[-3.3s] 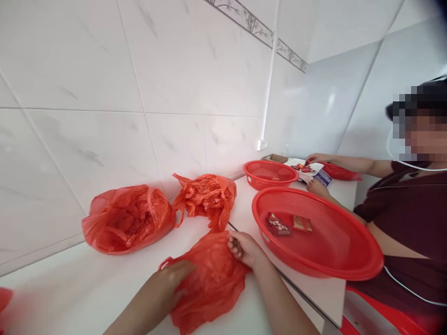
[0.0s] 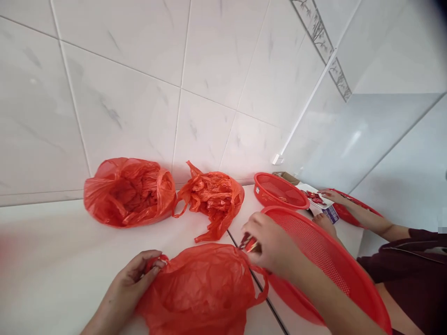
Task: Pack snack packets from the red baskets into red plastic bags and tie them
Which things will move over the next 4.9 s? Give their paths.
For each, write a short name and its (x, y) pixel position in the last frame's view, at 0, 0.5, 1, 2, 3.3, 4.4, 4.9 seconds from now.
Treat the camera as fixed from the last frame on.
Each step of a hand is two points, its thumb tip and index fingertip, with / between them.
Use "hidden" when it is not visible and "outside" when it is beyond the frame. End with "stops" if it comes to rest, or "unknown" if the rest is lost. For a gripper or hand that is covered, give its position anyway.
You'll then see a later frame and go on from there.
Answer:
red plastic bag: (201, 288) (194, 297) (204, 290) (195, 267) (194, 280) (201, 278) (204, 282)
bunch of dark red and gold snack packets: (250, 245) (192, 287) (196, 291) hidden hidden hidden hidden
left hand: (165, 262)/(164, 257) (156, 260)/(156, 252) (166, 255)/(166, 244) (137, 230)/(157, 227) (192, 239)/(189, 246) outside (176, 324)/(195, 310)
right hand: (256, 248)/(247, 243) (210, 295)/(206, 271) (254, 298)/(263, 279) (265, 215)/(244, 225) (203, 249)/(196, 222) (216, 220)/(211, 224) (209, 233)/(204, 237)

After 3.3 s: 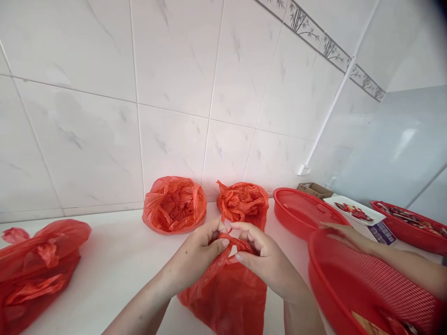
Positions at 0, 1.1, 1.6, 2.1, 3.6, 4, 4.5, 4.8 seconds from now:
red plastic bag: (225, 293) (231, 293) (234, 299) (75, 284) (79, 276) stops
red plastic bag: hidden hidden hidden hidden (244, 199) (245, 163) (227, 225) (215, 256)
left hand: (230, 241)/(228, 246) outside (217, 322)/(232, 314) (79, 294)/(108, 256) (249, 197)/(246, 194) (231, 167)/(236, 166) (212, 228)/(221, 231) (212, 246)/(218, 249)
right hand: (238, 252)/(230, 228) (245, 230)/(240, 233) (239, 243)/(233, 247) (237, 242)/(234, 249) (247, 234)/(251, 226) (240, 237)/(249, 222) unknown

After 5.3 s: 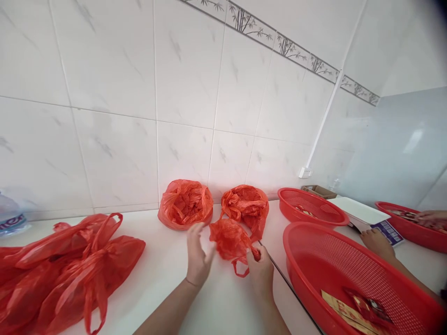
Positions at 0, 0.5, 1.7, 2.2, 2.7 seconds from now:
red plastic bag: (230, 241) (235, 246) (207, 270) (210, 301) (222, 295)
left hand: (212, 242)/(204, 228) (207, 236)/(206, 235) (172, 221)/(173, 222) (201, 251)/(196, 253) (187, 331)/(198, 319)
right hand: (250, 250)/(251, 254) (262, 247)/(262, 247) unknown

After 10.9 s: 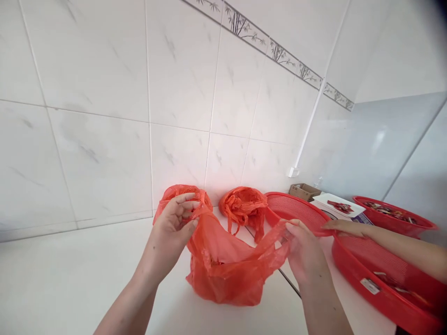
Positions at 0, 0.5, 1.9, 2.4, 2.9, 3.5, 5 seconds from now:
red plastic bag: (229, 265) (226, 266) (241, 262) (232, 267) (237, 266) (248, 267) (3, 320)
left hand: (198, 218)/(195, 196) (190, 213)/(193, 203) (224, 224)/(225, 230) (228, 228)/(225, 236) (227, 241)/(229, 248) (250, 282)/(251, 245) (254, 205)/(251, 199)
right hand: (285, 223)/(289, 230) (268, 205)/(261, 206) (246, 226)/(235, 234) (237, 229)/(229, 219) (240, 222)/(236, 218) (248, 227)/(242, 232) (348, 207)/(349, 216)

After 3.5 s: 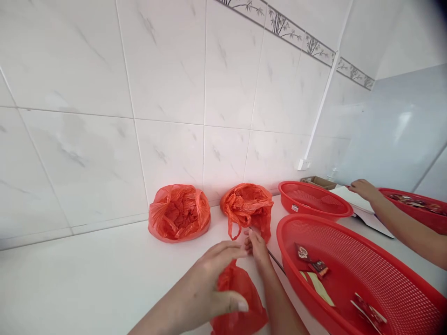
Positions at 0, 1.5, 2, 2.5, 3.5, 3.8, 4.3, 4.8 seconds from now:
red plastic bag: (237, 300) outside stops
red plastic bag: hidden (249, 204) (247, 208) (244, 225) (223, 242) (213, 284) (215, 293) (231, 317)
left hand: (245, 310)/(249, 257) (256, 204)/(253, 197) (243, 201)/(241, 199) (242, 214)/(237, 215) (205, 257)/(203, 243) (194, 291)/(195, 275) (135, 295)/(133, 289) (200, 313)/(210, 306)
right hand: (249, 229)/(244, 234) (373, 203)/(374, 214) (248, 228)/(256, 217) (244, 235)/(248, 219) (270, 247)/(265, 239) (265, 307)/(253, 288) (252, 322)/(244, 302) outside/(243, 334)

